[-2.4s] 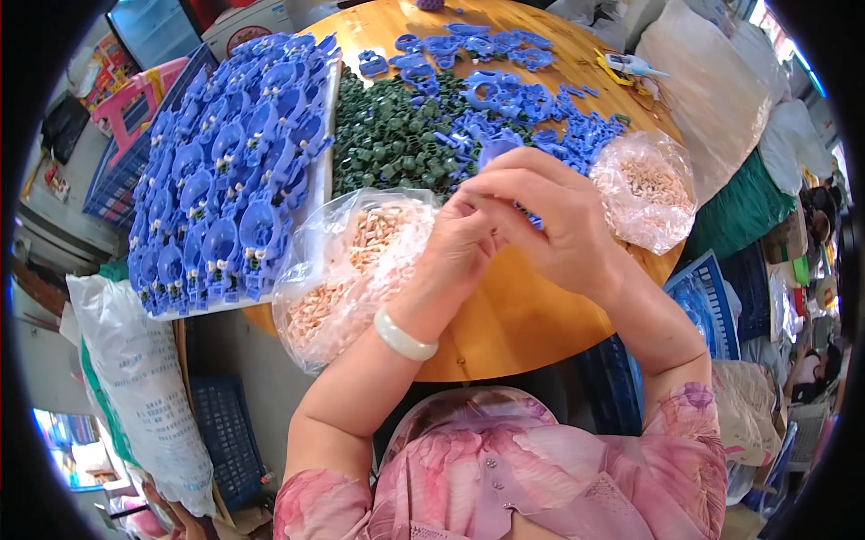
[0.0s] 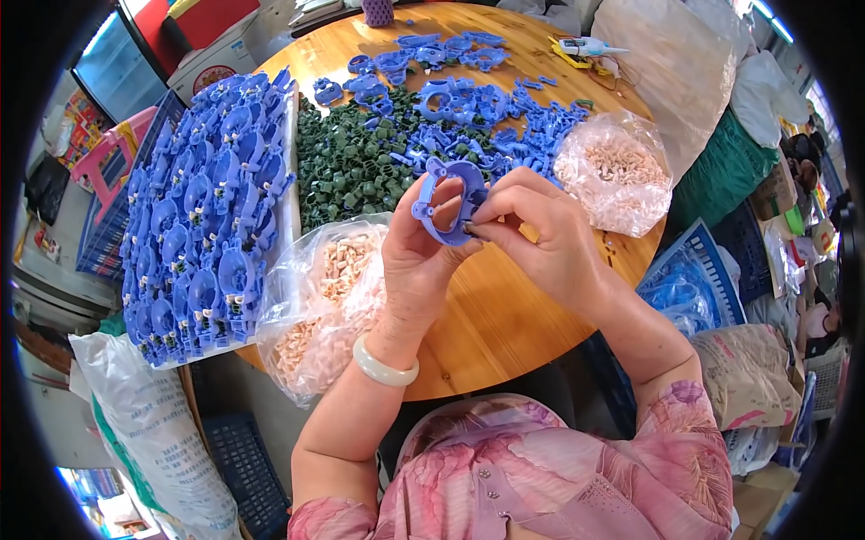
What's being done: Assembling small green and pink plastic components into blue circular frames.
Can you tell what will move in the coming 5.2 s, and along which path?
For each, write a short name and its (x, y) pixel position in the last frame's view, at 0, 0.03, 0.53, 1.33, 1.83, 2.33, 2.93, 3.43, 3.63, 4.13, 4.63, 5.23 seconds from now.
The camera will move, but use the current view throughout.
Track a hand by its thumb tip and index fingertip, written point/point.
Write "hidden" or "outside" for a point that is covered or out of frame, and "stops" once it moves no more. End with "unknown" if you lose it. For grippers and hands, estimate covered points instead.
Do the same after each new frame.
blue circular plastic frame: (450, 202) (450, 203) (457, 203) (453, 201) (462, 200) (457, 197) (464, 199) (471, 199) (473, 201) (483, 210) (487, 214) (480, 211)
small pink plastic piece: hidden hidden (477, 228) (470, 227) (476, 231) (469, 230) (472, 232) (481, 231) (484, 234) (492, 238) stops
small pink plastic piece: hidden hidden hidden hidden hidden hidden hidden (529, 214) (516, 207) (505, 212) (506, 219) (502, 220)
left hand: (479, 244)/(433, 173) (479, 245)/(434, 173) (484, 245)/(439, 172) (480, 244)/(441, 173) (476, 240)/(458, 175) (469, 231)/(459, 181) (468, 233)/(460, 185) (478, 236)/(465, 183) (483, 242)/(467, 184) (499, 254)/(470, 182) (503, 260)/(474, 183) (494, 254)/(471, 185)
right hand: (486, 227)/(488, 218) (485, 228)/(487, 219) (491, 227)/(493, 223) (485, 227)/(489, 224) (605, 158)/(606, 151) (608, 153)/(604, 148) (585, 180)/(576, 171) (541, 211)/(532, 199) (526, 216)/(522, 198) (524, 222)/(518, 202) (520, 223)/(523, 213) (512, 230)/(519, 222)

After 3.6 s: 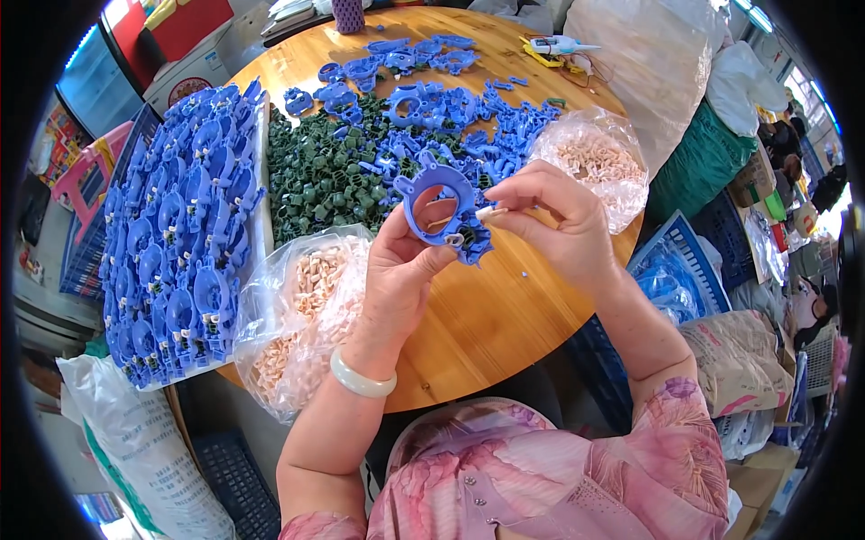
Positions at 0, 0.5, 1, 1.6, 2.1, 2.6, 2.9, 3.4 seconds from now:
blue circular plastic frame: (442, 208) (452, 216) (456, 221) (449, 217) (478, 227) (480, 214) (465, 228) (465, 230)
small pink plastic piece: (485, 212) (475, 217) (476, 224) (472, 225) (492, 246) hidden hidden hidden
left hand: (454, 249)/(435, 190) (471, 261)/(438, 188) (475, 266)/(441, 189) (465, 261)/(439, 191) (447, 233)/(455, 206) (488, 288)/(509, 245) (440, 236)/(444, 203) (424, 222)/(436, 202)
right hand: (496, 220)/(491, 202) (494, 227)/(487, 207) (490, 228)/(493, 218) (482, 235)/(490, 226) (471, 187)/(468, 186) (476, 194)/(473, 191) (474, 216)/(481, 226) (475, 211)/(492, 227)

